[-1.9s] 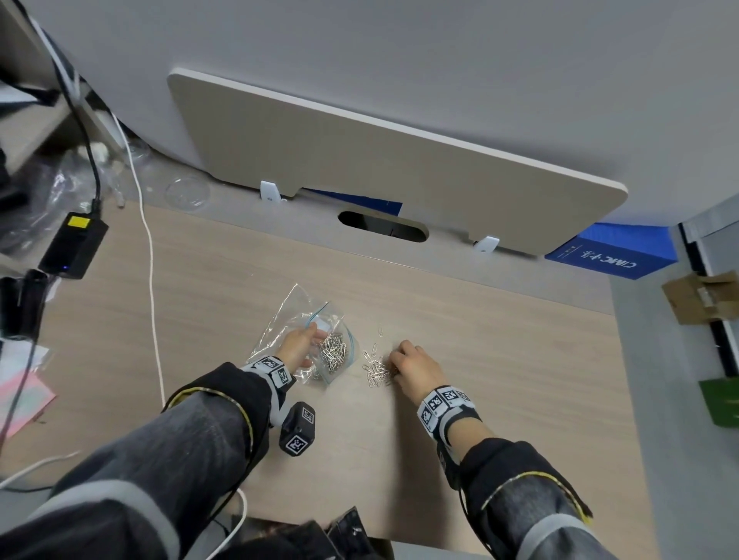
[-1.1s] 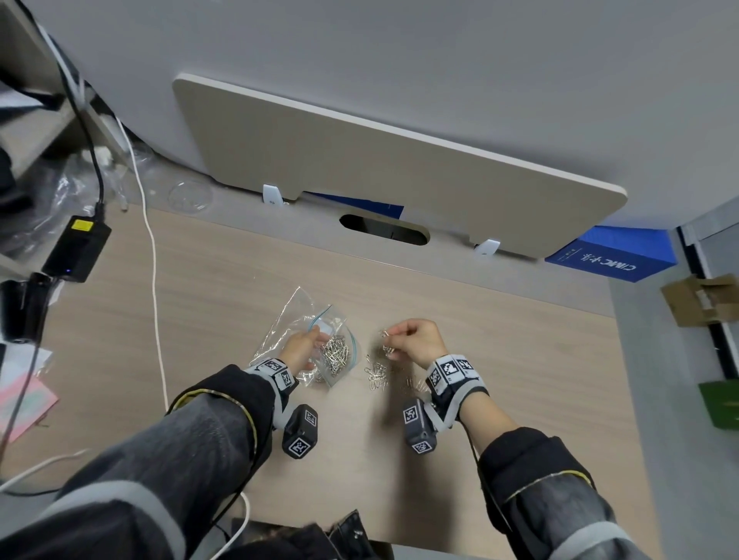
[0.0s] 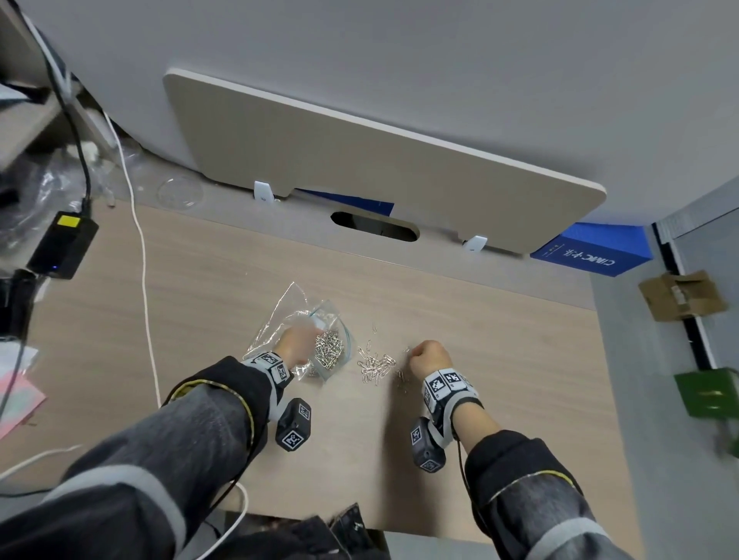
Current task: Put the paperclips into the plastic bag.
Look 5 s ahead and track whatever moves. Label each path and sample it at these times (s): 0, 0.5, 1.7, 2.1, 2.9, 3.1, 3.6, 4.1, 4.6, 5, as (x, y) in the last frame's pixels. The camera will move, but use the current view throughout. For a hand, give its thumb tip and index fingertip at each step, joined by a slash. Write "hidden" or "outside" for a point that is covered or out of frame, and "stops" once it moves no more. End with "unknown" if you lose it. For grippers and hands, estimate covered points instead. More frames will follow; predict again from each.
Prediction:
bunch of silver paperclips: (376, 366) (381, 367) (365, 365) (367, 363) (366, 362) (362, 362) (363, 356) (374, 355) (342, 327) (361, 343)
right hand: (419, 361)/(412, 360) (414, 370)/(402, 362) (380, 373)/(376, 366) (381, 363)/(384, 363) (373, 348)/(375, 340) (360, 378)/(373, 350) (371, 360)/(368, 350) (385, 364)/(382, 360) (347, 334)/(344, 327) (361, 322)/(353, 325)

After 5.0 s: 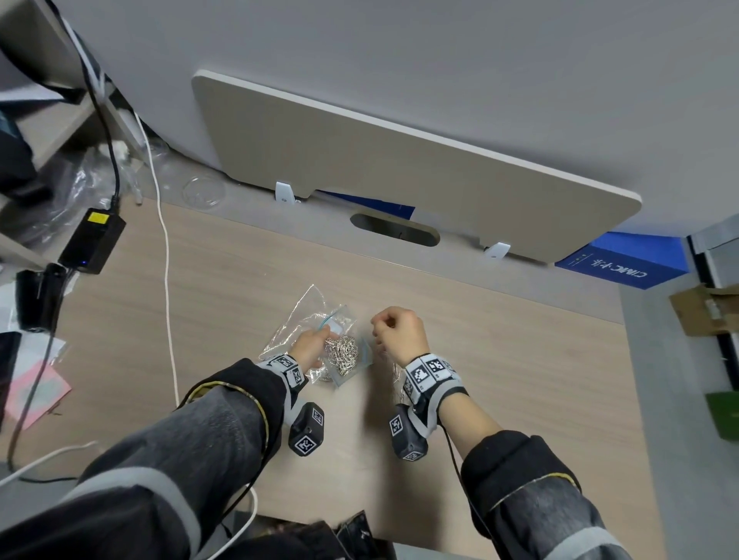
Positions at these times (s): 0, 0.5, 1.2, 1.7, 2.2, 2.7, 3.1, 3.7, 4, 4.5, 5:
bunch of silver paperclips: (377, 349) (397, 369) (397, 368) (393, 363) (388, 361) (395, 361) (361, 333) (387, 363) (382, 366) (378, 360) (376, 363)
right hand: (378, 328)/(370, 331) (391, 412)/(390, 416) (426, 365)/(417, 361) (384, 374)/(407, 360) (397, 364)/(399, 365) (396, 364)/(403, 369) (362, 341)/(369, 343) (407, 350)/(398, 350) (397, 353)/(389, 342) (383, 361)/(385, 346) (382, 361)/(382, 350)

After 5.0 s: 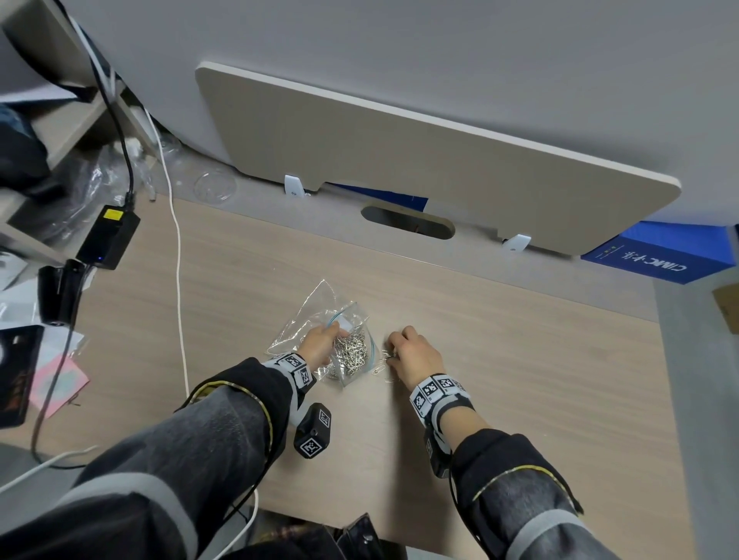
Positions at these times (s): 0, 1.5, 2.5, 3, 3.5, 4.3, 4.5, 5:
bunch of silver paperclips: (385, 360) (400, 372) (387, 371) (388, 371) (388, 370) (381, 324) (385, 374) (379, 372)
right hand: (391, 359)/(392, 347) (417, 370)/(417, 356) (398, 378)/(400, 368) (402, 372)/(403, 370) (416, 381)/(406, 364) (385, 328)/(380, 323) (397, 366)/(398, 353) (388, 377)/(383, 373)

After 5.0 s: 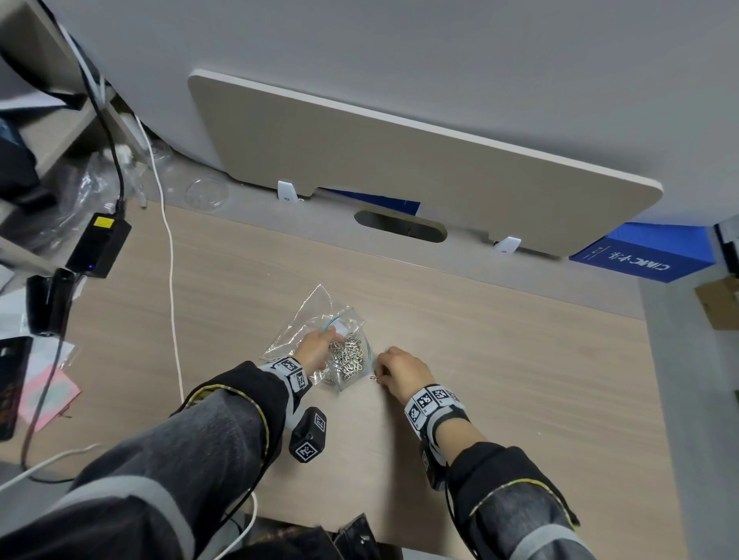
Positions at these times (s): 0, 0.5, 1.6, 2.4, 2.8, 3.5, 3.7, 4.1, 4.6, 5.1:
clear zip plastic bag: (330, 342) (331, 341) (330, 341) (330, 341) (330, 342) (331, 341) (331, 341) (330, 342) (333, 343) (375, 329)
bunch of silver paperclips: (375, 375) (391, 365) (401, 373) (407, 370) (363, 344) (383, 364) (388, 368) (380, 340) hidden hidden
left hand: (332, 329)/(345, 343) (333, 329)/(346, 343) (332, 329)/(345, 342) (332, 328)/(345, 343) (333, 327)/(345, 342) (333, 327)/(345, 340) (332, 327)/(345, 341) (333, 328)/(346, 340) (334, 332)/(346, 342) (335, 305)/(344, 308)
right hand: (384, 380)/(380, 376) (399, 368)/(398, 370) (417, 376)/(416, 370) (412, 372)/(416, 378) (370, 346)/(365, 348) (392, 369)/(396, 367) (393, 369)/(399, 368) (388, 347)/(387, 350) (367, 357)/(380, 352) (406, 319)/(411, 332)

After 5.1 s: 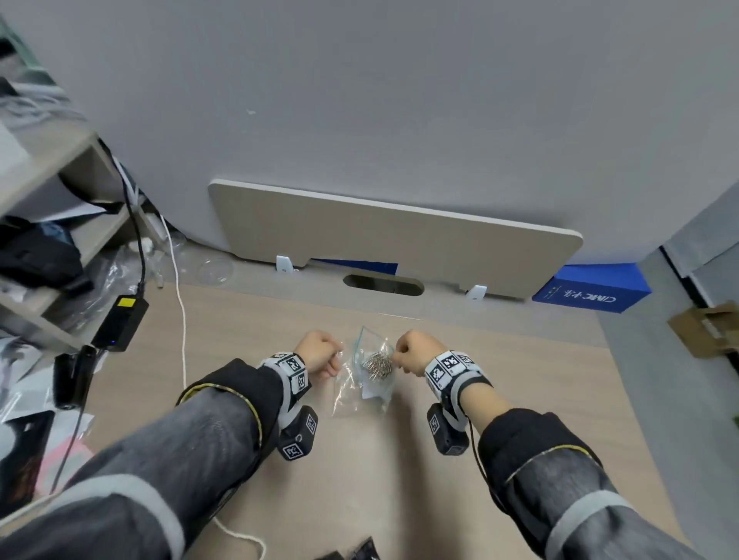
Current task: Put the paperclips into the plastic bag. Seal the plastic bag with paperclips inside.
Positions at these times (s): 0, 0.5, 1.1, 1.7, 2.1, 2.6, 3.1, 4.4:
clear zip plastic bag: (367, 369) (388, 397) (403, 397) (406, 342) (426, 375) (414, 377) (422, 380) (425, 368)
left hand: (332, 352)/(339, 354) (382, 396)/(371, 404) (381, 393)/(384, 400) (390, 327)/(391, 337) (398, 350)/(399, 345) (404, 346)/(396, 337) (436, 350)/(427, 357) (398, 331)/(391, 343)
right hand: (393, 358)/(398, 368) (408, 398)/(414, 409) (432, 405)/(435, 418) (441, 331)/(438, 338) (429, 339)/(433, 346) (449, 358)/(452, 362) (452, 353)/(455, 366) (436, 334)/(440, 328)

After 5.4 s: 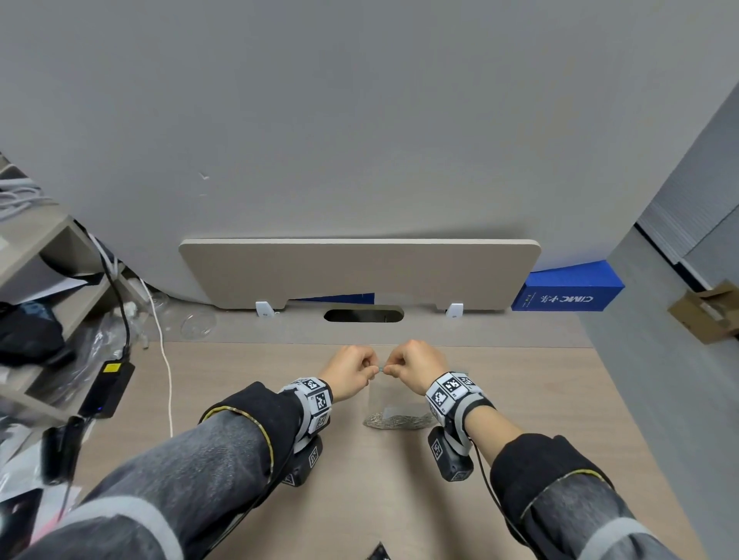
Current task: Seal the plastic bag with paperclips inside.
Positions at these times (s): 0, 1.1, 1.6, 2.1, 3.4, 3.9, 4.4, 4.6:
clear zip plastic bag: (397, 401) (396, 398) (398, 399) (394, 396) (387, 397) (385, 398) stops
left hand: (375, 370)/(374, 376) (372, 367)/(372, 372) (378, 369)/(376, 373) (377, 364)/(369, 368) (372, 370)/(373, 374) (374, 367)/(372, 371) (371, 360)/(370, 359) (379, 362)/(374, 365)
right hand: (384, 366)/(387, 368) (387, 367)/(396, 369) (397, 368)/(402, 369) (402, 367)/(411, 369) (393, 366)/(396, 369) (382, 364)/(390, 367) (396, 367)/(400, 369) (390, 366)/(393, 366)

